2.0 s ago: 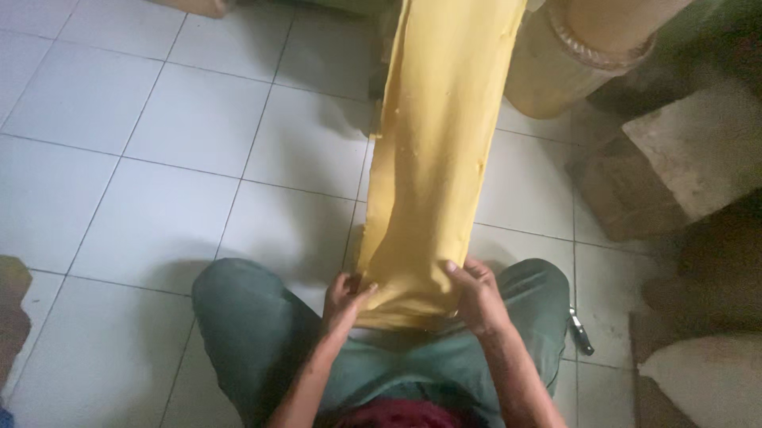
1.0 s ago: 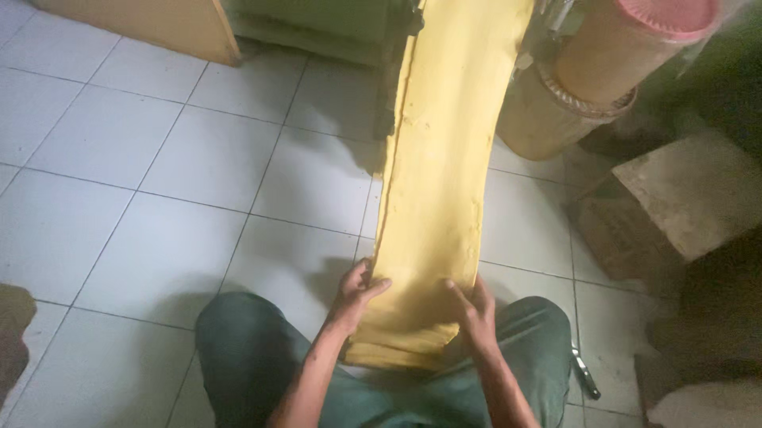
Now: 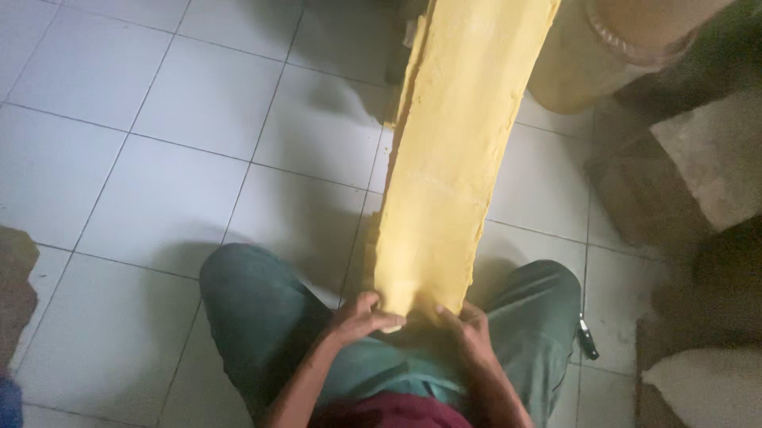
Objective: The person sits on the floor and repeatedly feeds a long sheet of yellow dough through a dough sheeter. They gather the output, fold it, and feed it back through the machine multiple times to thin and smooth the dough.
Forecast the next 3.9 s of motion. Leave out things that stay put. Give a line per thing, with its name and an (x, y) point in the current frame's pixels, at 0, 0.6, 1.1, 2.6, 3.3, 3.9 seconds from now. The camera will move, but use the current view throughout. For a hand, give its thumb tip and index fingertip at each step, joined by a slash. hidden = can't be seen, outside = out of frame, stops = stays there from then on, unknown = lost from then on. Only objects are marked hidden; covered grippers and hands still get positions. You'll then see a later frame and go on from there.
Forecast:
long yellow dough sheet: (450, 160) (456, 136) (453, 133) (448, 135) (454, 120) (468, 114)
left hand: (401, 321)/(390, 313) (396, 280)/(393, 275) (388, 264)/(384, 264) (386, 275)/(367, 256) (389, 259)/(368, 242) (404, 264)/(396, 252)
right hand: (443, 311)/(438, 307) (449, 275)/(445, 263) (443, 261)/(440, 251) (439, 278)/(439, 277) (420, 288)/(423, 268) (458, 269)/(450, 257)

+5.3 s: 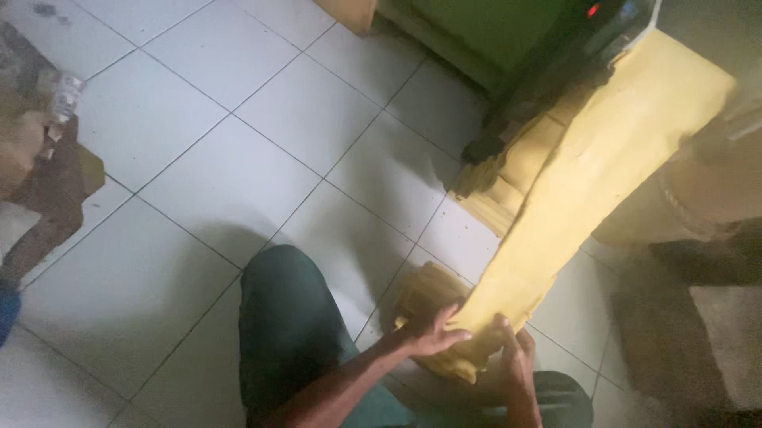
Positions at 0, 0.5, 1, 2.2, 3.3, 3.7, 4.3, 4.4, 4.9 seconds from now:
long yellow dough sheet: (566, 196) (547, 206) (530, 203) (543, 182) (540, 187) (539, 191) (554, 219) (564, 220) (531, 194)
left hand: (472, 335)/(462, 301) (439, 268)/(434, 254) (489, 193)/(502, 168) (454, 246)/(442, 227) (442, 280)/(445, 249) (443, 284)/(441, 265) (465, 349)/(483, 327) (466, 310)/(469, 304) (444, 301)/(438, 284)
right hand: (502, 320)/(494, 317) (517, 302)/(502, 303) (528, 237)/(552, 219) (510, 296)/(514, 285) (480, 307)/(492, 314) (484, 312)/(479, 315) (517, 372)/(512, 352) (515, 355)/(509, 339) (484, 309)/(475, 306)

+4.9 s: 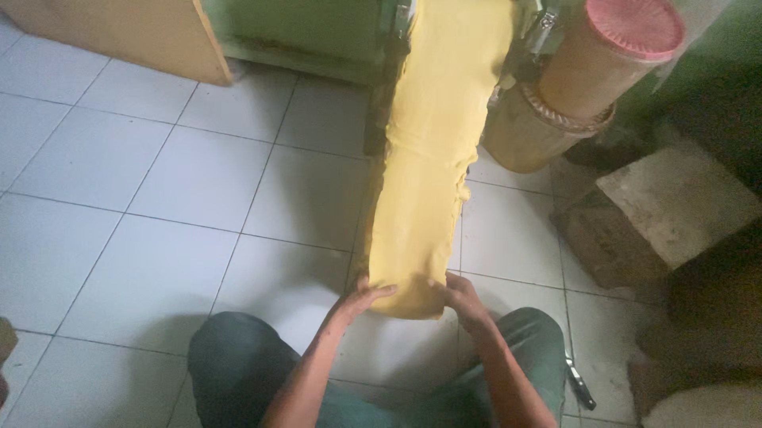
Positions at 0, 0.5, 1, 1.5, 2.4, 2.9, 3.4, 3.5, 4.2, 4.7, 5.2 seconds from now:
long yellow dough sheet: (429, 160) (443, 196) (428, 186) (435, 199) (428, 204) (421, 199) (423, 201) (422, 201) (438, 190) (429, 188) (436, 186)
left hand: (397, 291)/(391, 277) (418, 404)/(433, 372) (379, 278)/(378, 271) (393, 281)/(400, 268) (394, 348)/(404, 337) (382, 285)/(389, 272) (371, 279)/(374, 265) (374, 283)/(373, 267) (396, 297)/(380, 277) (373, 281)/(366, 265) (362, 277)/(365, 273)
right hand: (433, 282)/(428, 282) (461, 301)/(435, 302) (409, 332)/(391, 334) (440, 359)/(422, 362) (432, 349)/(414, 350) (408, 349)/(392, 350) (413, 353)/(397, 354) (407, 345)/(391, 345) (428, 348)/(414, 348) (420, 330)/(405, 328) (418, 332)/(405, 329)

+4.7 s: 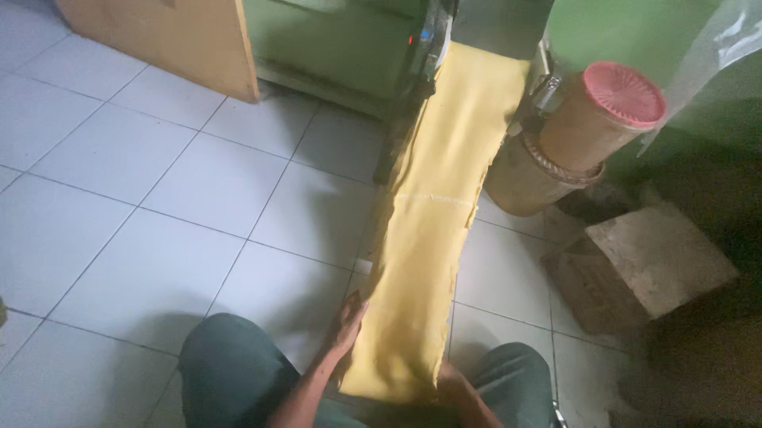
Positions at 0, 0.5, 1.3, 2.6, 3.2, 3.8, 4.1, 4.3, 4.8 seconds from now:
long yellow dough sheet: (431, 220) (437, 219) (450, 224) (446, 211) (440, 223) (436, 229) (434, 220) (452, 202) (452, 197)
left hand: (368, 303)/(362, 288) (357, 298)/(360, 295) (377, 347)/(385, 336) (414, 345)/(421, 344) (407, 373)/(413, 374) (394, 344)/(397, 353) (397, 350)/(402, 358) (420, 341)/(423, 343) (384, 300)/(396, 301)
right hand: (409, 357)/(394, 355) (407, 359)/(394, 356) (439, 376)/(425, 373) (436, 320)/(425, 315) (423, 365)/(412, 360) (403, 381)/(393, 375) (414, 359)/(406, 351) (436, 343)/(432, 333) (451, 320)/(436, 319)

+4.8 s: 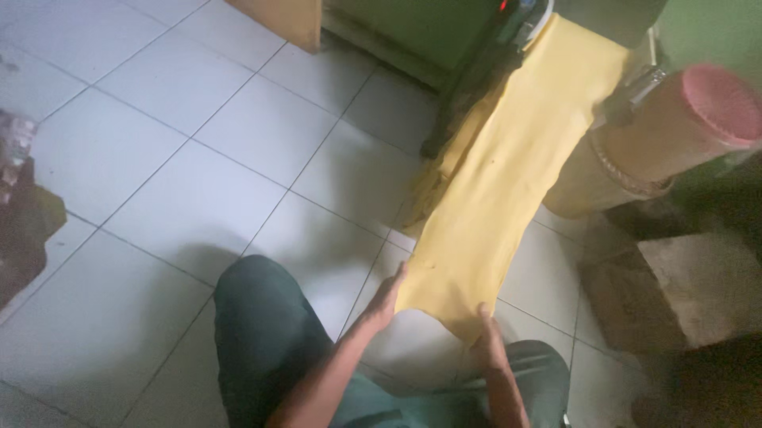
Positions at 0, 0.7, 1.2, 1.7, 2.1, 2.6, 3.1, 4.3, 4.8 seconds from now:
long yellow dough sheet: (506, 184) (498, 176) (526, 172) (515, 175) (521, 164) (512, 153) (517, 154) (464, 210) (464, 210)
left hand: (416, 275)/(426, 278) (424, 297)/(424, 286) (484, 290)/(467, 262) (501, 118)/(507, 123) (523, 112)/(525, 116) (428, 194)/(424, 205) (487, 164)/(472, 154) (288, 282)/(280, 265) (198, 308)/(164, 291)
right hand: (478, 308)/(461, 304) (442, 301)/(440, 295) (478, 300)/(474, 295) (469, 292)/(469, 275) (475, 273)/(473, 260) (488, 233)/(484, 217) (516, 199)/(510, 181) (493, 325)/(500, 313) (447, 381)/(449, 385)

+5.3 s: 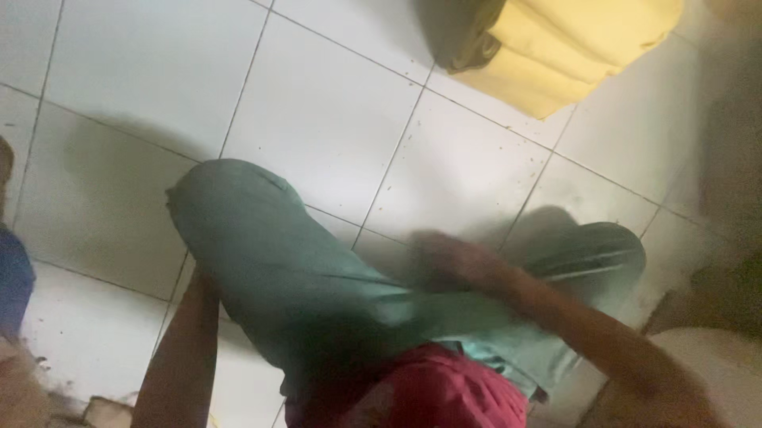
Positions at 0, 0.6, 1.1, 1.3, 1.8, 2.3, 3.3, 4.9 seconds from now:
long yellow dough sheet: (560, 48) (560, 48) (560, 48) (560, 48) (560, 48) (560, 48) outside (511, 69)
left hand: (239, 200)/(184, 188) (236, 186)/(166, 171) (262, 210)/(189, 182) (251, 194)/(200, 178) (434, 259)/(440, 252) (447, 197)/(451, 189) (573, 5)/outside outside
right hand: (452, 260)/(428, 239) (367, 143)/(366, 94) (411, 172)/(421, 133) (476, 182)/(522, 174) (514, 132)/(555, 134) (624, 84)/(653, 76) outside (591, 102)/(662, 72)

